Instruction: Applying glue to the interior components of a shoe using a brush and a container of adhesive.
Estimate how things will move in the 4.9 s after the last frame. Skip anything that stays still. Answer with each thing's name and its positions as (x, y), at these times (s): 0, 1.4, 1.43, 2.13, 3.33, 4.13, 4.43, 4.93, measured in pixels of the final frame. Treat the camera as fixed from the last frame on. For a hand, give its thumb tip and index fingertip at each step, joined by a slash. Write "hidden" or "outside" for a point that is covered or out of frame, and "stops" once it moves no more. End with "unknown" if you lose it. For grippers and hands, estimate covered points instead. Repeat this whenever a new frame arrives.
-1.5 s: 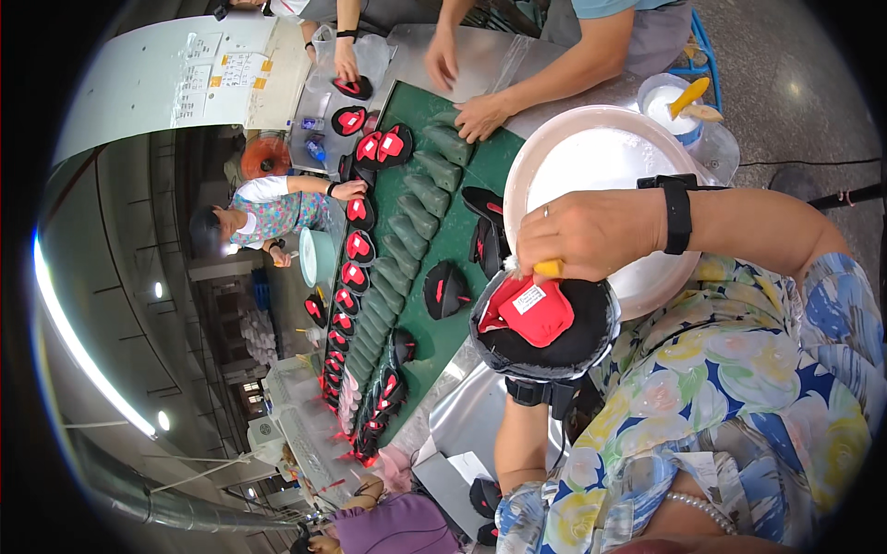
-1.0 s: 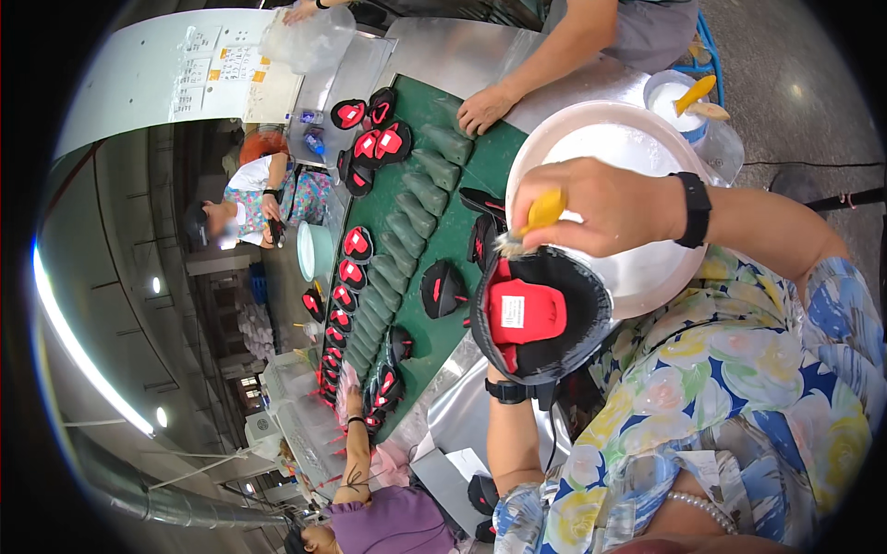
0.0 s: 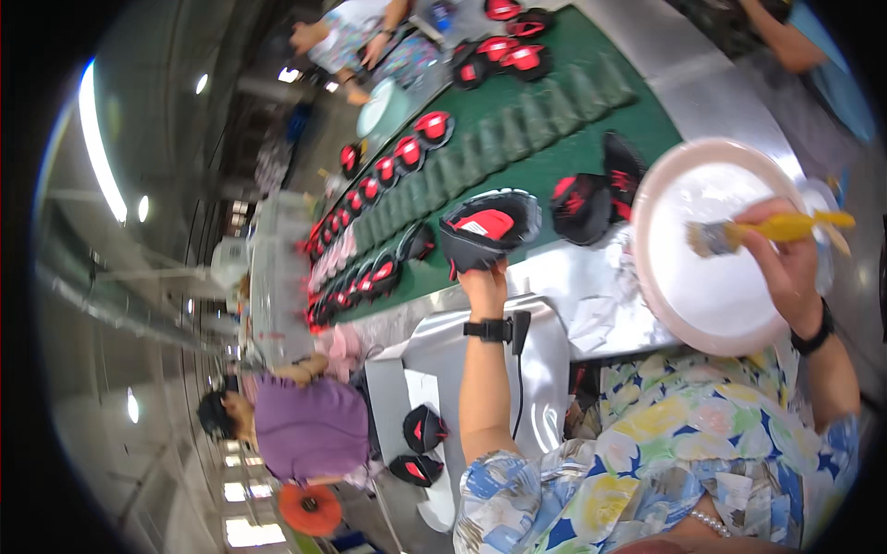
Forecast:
yellow-handled glue brush: (755, 231) (755, 255) (755, 257) (774, 200) (793, 244) (750, 224) (785, 209) (783, 259)
black and red shoe upper: (488, 230) (426, 250) stops
black and red shoe upper: (624, 187) (578, 217) (580, 220) (651, 244) (716, 284) (728, 286) (729, 296) (701, 231)
left hand: (472, 246)/(471, 237) (572, 261)/(582, 247) (569, 261)/(583, 246) (547, 226)/(556, 206) (626, 244)/(642, 230) (650, 276)/(671, 264) (627, 246)/(644, 226) (615, 217)/(616, 187)
right hand: (745, 238)/(746, 223) (752, 269)/(757, 261) (751, 268)/(757, 261) (768, 217)/(775, 205) (782, 270)/(788, 251) (744, 244)/(752, 230) (774, 236)/(776, 223) (774, 282)/(780, 266)

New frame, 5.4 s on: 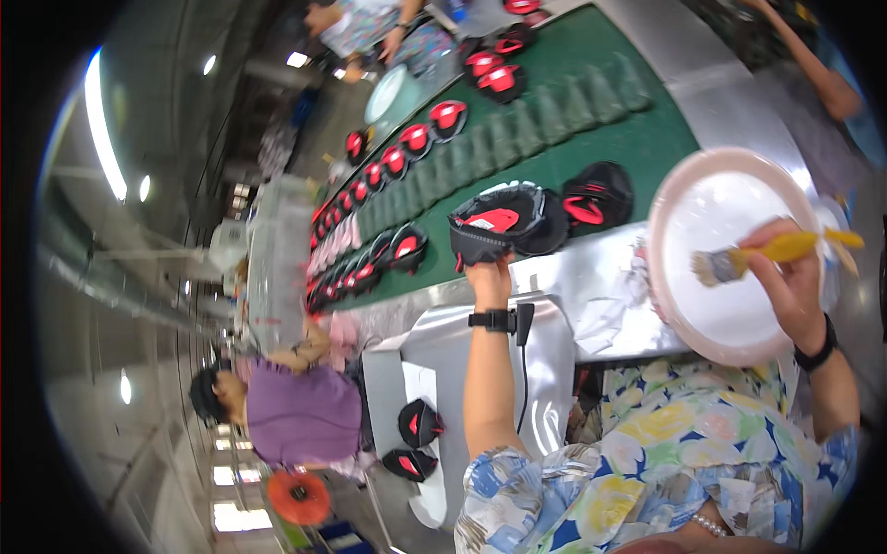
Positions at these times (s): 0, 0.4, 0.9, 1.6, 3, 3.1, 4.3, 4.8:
yellow-handled glue brush: (755, 255) (740, 237) (733, 264) (708, 296) (734, 237) (743, 243) (708, 229) (735, 260)
black and red shoe upper: (496, 222) (426, 232) stops
black and red shoe upper: (546, 224) (546, 224) (535, 230) (595, 271) (707, 225) (677, 221) (664, 317) (650, 296)
left hand: (485, 240)/(478, 229) (432, 251)/(425, 249) (518, 221)/(516, 227) (579, 252)/(568, 232) (604, 249)/(584, 191) (580, 228)/(569, 181) (623, 282)/(643, 279) (597, 251)/(611, 233)
right hand: (750, 260)/(752, 247) (741, 237)/(742, 226) (733, 266)/(735, 257) (710, 314)/(715, 301) (728, 237)/(730, 243) (733, 252)/(736, 250) (704, 261)/(714, 243) (723, 280)/(734, 259)

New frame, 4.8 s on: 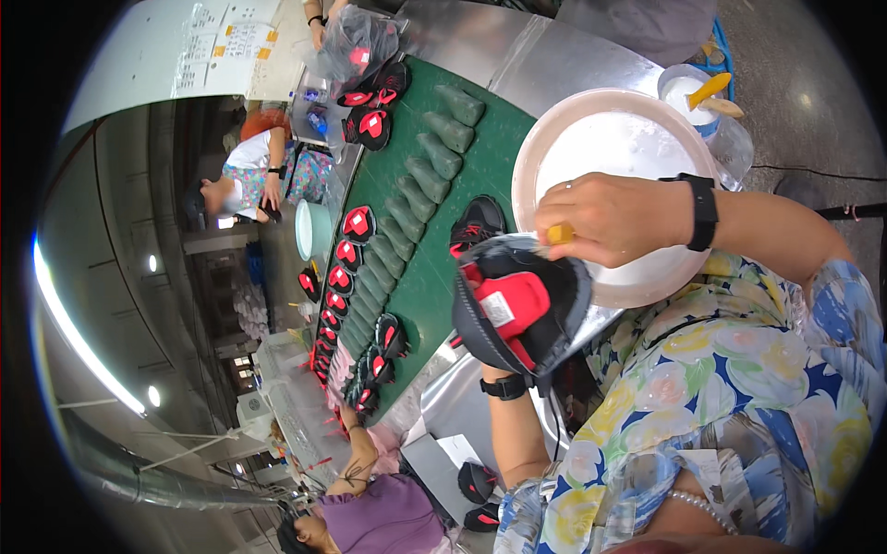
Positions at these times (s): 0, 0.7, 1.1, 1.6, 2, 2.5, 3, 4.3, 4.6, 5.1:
yellow-handled glue brush: (557, 235) (546, 271) (571, 199) (598, 204) (609, 271) (546, 150) (549, 147) (552, 220) (574, 188) (588, 206)
black and red shoe upper: (521, 305) (474, 292) (404, 323) (391, 345) stops
black and red shoe upper: (477, 226) (477, 226) (477, 226) (477, 226) (460, 251) (476, 285) (468, 256) (545, 299) (552, 301) (502, 285)
left hand: (472, 292)/(479, 270) (451, 299)/(445, 283) (412, 330)/(408, 325) (436, 278)/(416, 262) (455, 267)/(446, 253) (438, 296)/(440, 268) (484, 285)/(443, 259) (516, 279)/(545, 255) (495, 277)/(522, 249) (458, 274)/(475, 236)
right hand: (556, 259)/(555, 236) (550, 273)/(548, 260) (572, 199)/(566, 189) (597, 209)/(597, 202) (613, 278)/(611, 269) (541, 174)/(545, 153) (533, 167)/(557, 147) (557, 239)/(552, 219) (566, 208)/(565, 189) (588, 233)/(584, 212)

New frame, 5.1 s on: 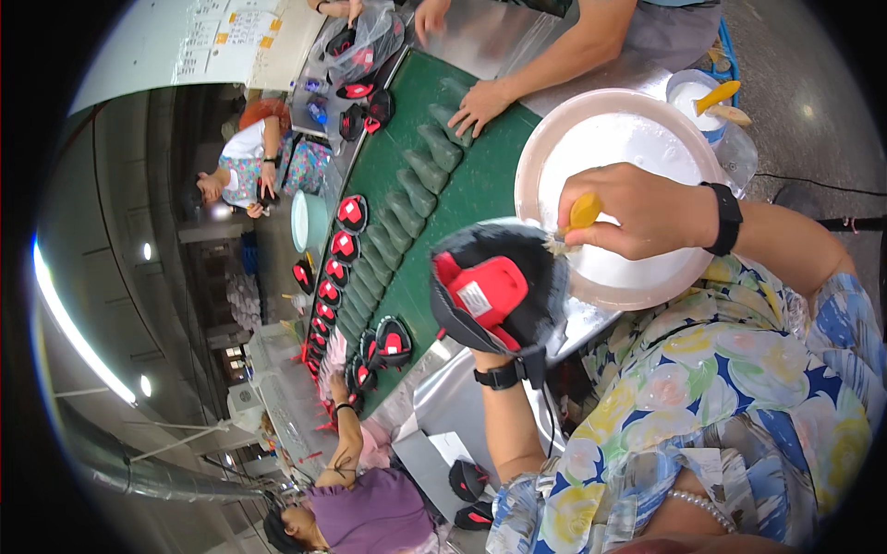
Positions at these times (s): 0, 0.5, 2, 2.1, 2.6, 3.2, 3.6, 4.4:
yellow-handled glue brush: (577, 222) (572, 198) (621, 226) (618, 242) (608, 167) (592, 184) (603, 187) (576, 209)
black and red shoe upper: (499, 288) (462, 275) (389, 320) stops
black and red shoe upper: (467, 479) (467, 479) (506, 403) (509, 405) (485, 339) (504, 252) (525, 263) (572, 306)
left hand: (459, 277)/(475, 243) (448, 304)/(445, 282) (508, 415)/(503, 390) (513, 417)/(507, 393) (474, 356)/(458, 330) (493, 270)/(453, 259) (485, 264)/(486, 239) (521, 285)/(538, 258)
right hand: (576, 245)/(573, 227) (570, 212)/(571, 203) (618, 235)/(624, 225) (618, 257)/(623, 245) (609, 193)/(610, 171) (579, 198)/(599, 188) (597, 217)/(597, 197) (577, 228)/(583, 207)

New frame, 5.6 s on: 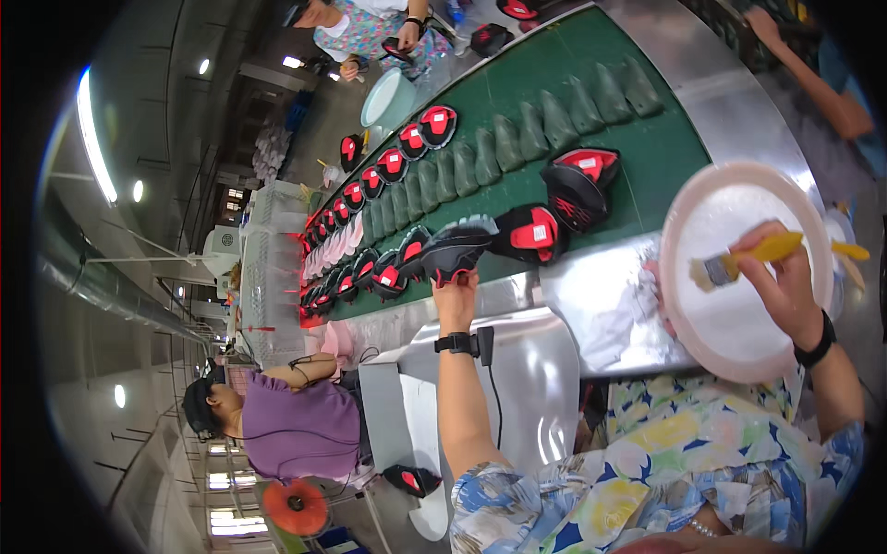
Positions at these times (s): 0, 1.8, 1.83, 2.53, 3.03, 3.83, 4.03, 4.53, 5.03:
yellow-handled glue brush: (746, 260) (758, 213) (753, 215) (749, 245) (748, 302) (746, 246) (768, 254) (782, 241) (801, 270)
black and red shoe upper: (459, 249) (436, 250) stops
black and red shoe upper: (574, 198) (600, 279) (607, 282) (637, 233) (649, 335) (651, 310) (647, 259) (522, 223) (462, 230)
left hand: (455, 262)/(454, 253) (563, 253)/(567, 232) (574, 251)/(579, 230) (616, 258)/(585, 212) (642, 273)/(653, 252) (635, 265)/(639, 233) (637, 244)/(632, 204) (513, 258)/(504, 244) (460, 237)/(438, 236)
right hand: (747, 262)/(748, 251) (763, 238)/(765, 224) (754, 236)/(757, 221) (743, 243)/(740, 251) (742, 317)/(747, 300) (741, 266)/(751, 249) (758, 275)/(762, 258) (776, 250)/(778, 239) (800, 269)/(800, 258)

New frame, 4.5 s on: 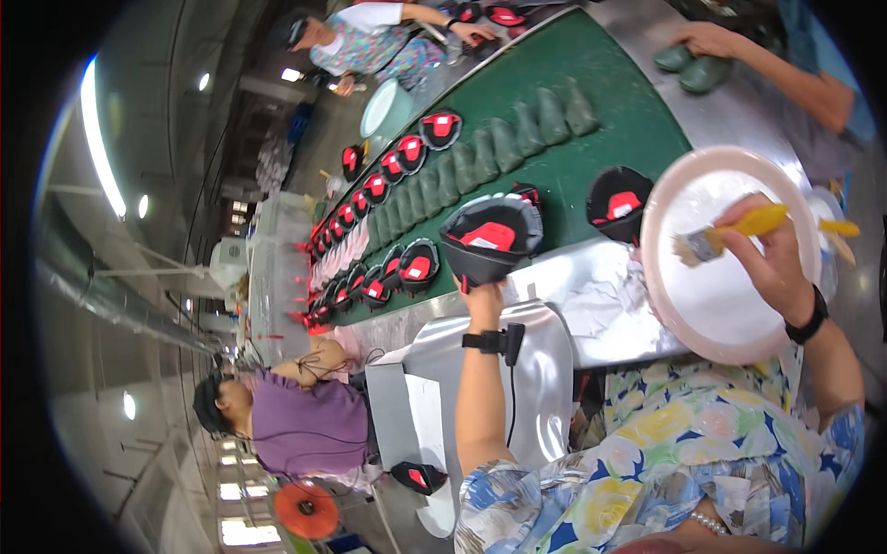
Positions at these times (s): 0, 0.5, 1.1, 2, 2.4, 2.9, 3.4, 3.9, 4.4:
yellow-handled glue brush: (729, 234) (757, 261) (719, 312) (759, 195) (758, 222) (769, 277) (724, 245) (742, 250) (745, 266)
black and red shoe upper: (491, 238) (435, 246) (430, 270) stops
black and red shoe upper: (525, 194) (525, 194) (583, 277) (613, 264) (621, 229) (649, 315) (659, 322) (649, 311) (568, 259)
left hand: (486, 272)/(476, 259) (442, 254)/(423, 255) (556, 321)/(566, 309) (571, 244)/(569, 214) (586, 252)/(568, 214) (628, 295)/(628, 256) (628, 314)/(635, 280) (595, 282)/(580, 239) (543, 286)/(528, 260)
right hand: (722, 244)/(724, 233) (756, 260)/(756, 248) (715, 324)/(723, 312) (751, 222)/(763, 204) (751, 219)/(748, 227) (757, 311)/(758, 288) (718, 269)/(725, 250) (731, 276)/(740, 252) (735, 277)/(739, 265)

